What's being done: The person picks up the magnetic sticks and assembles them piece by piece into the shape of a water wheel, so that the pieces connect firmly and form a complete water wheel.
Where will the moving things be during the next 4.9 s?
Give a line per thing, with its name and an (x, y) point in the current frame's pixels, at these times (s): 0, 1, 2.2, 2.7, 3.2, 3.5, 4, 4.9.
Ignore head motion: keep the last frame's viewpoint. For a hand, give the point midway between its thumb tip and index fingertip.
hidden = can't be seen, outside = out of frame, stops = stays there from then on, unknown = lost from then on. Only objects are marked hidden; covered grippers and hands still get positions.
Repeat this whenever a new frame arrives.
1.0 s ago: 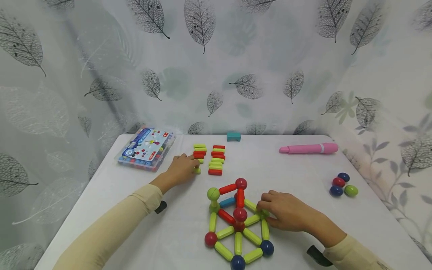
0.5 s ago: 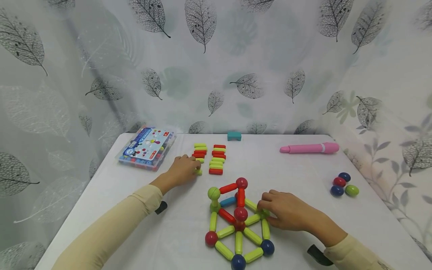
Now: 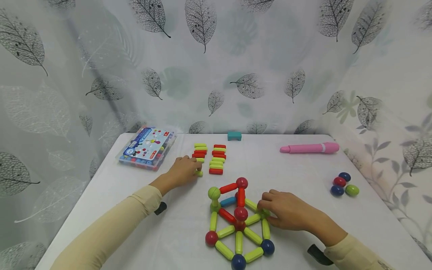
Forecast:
lime green magnetic stick: (197, 173) (198, 172) (211, 232) stops
dark blue magnetic ball: (337, 191) (337, 191) (337, 191) (337, 191) (337, 191) (334, 191) (332, 190) (255, 226)
left hand: (201, 176) (202, 176) (214, 232) (215, 235) (215, 236) (216, 236) (215, 235) (212, 223)
right hand: (265, 218) (265, 218) (264, 218) (282, 197) (330, 187) (332, 191) (332, 192) unknown

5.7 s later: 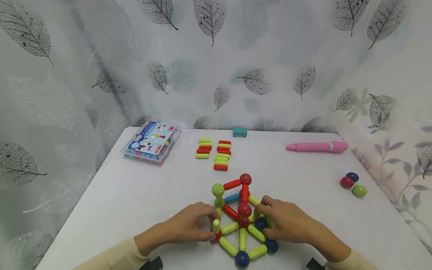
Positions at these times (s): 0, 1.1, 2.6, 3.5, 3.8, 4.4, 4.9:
dark blue magnetic ball: (261, 224) (261, 188) (214, 220) stops
lime green magnetic stick: (202, 156) (202, 156) (202, 156) (204, 157) (207, 162) (232, 204) (232, 212)
left hand: (220, 230) (219, 228) (206, 179) (203, 158) (208, 165) (233, 208) (233, 214)
right hand: (260, 228) (259, 195) (261, 207) (272, 217) stops

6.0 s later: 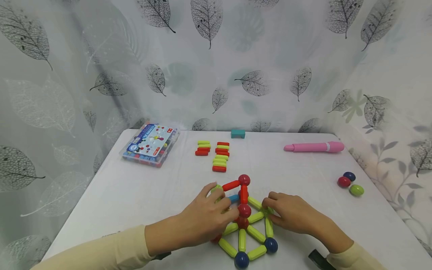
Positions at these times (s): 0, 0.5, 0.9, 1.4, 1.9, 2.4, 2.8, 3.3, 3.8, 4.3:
red magnetic stick: (201, 153) (201, 153) (201, 153) (201, 153) (201, 153) (201, 153) (201, 153) (204, 153) (202, 155) (209, 158)
left hand: (233, 222) (233, 222) (233, 223) (219, 205) (215, 197) (218, 191) (218, 190) (205, 155) (203, 155) (214, 161)

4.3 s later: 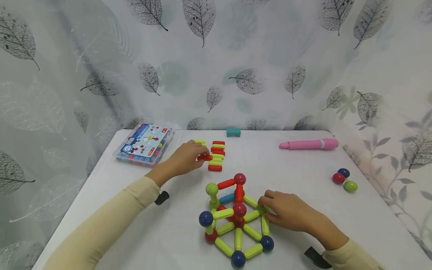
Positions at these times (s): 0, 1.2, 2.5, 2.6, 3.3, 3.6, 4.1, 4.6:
red magnetic stick: (205, 157) (227, 202) stops
red magnetic stick: (199, 149) (199, 149) (201, 149) (201, 149) (197, 154) (198, 159) (201, 189) (207, 203)
left hand: (209, 161) (227, 203) (202, 150) (202, 149) (198, 154) (199, 164) (204, 190) (210, 204)

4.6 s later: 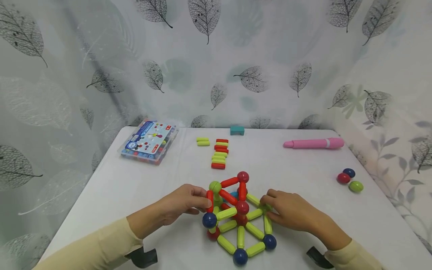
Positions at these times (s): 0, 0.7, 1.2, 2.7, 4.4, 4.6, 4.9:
red magnetic stick: (218, 166) (218, 166) (218, 166) (217, 170) (266, 205) stops
left hand: (214, 202) (213, 196) (218, 207) (217, 215) unknown
right hand: (266, 213) (266, 213) (259, 191) (221, 171) (284, 188) unknown

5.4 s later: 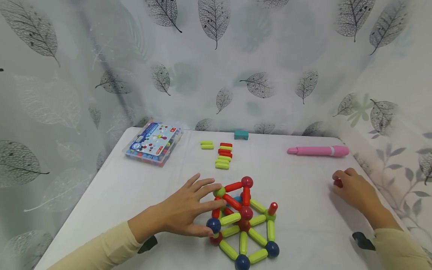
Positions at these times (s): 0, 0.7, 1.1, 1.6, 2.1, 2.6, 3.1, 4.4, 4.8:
red magnetic ball: (320, 192) (277, 201) stops
lime green magnetic stick: (222, 166) (222, 166) (222, 166) (222, 166) (220, 167) (221, 168) (253, 161) (260, 209) (261, 208)

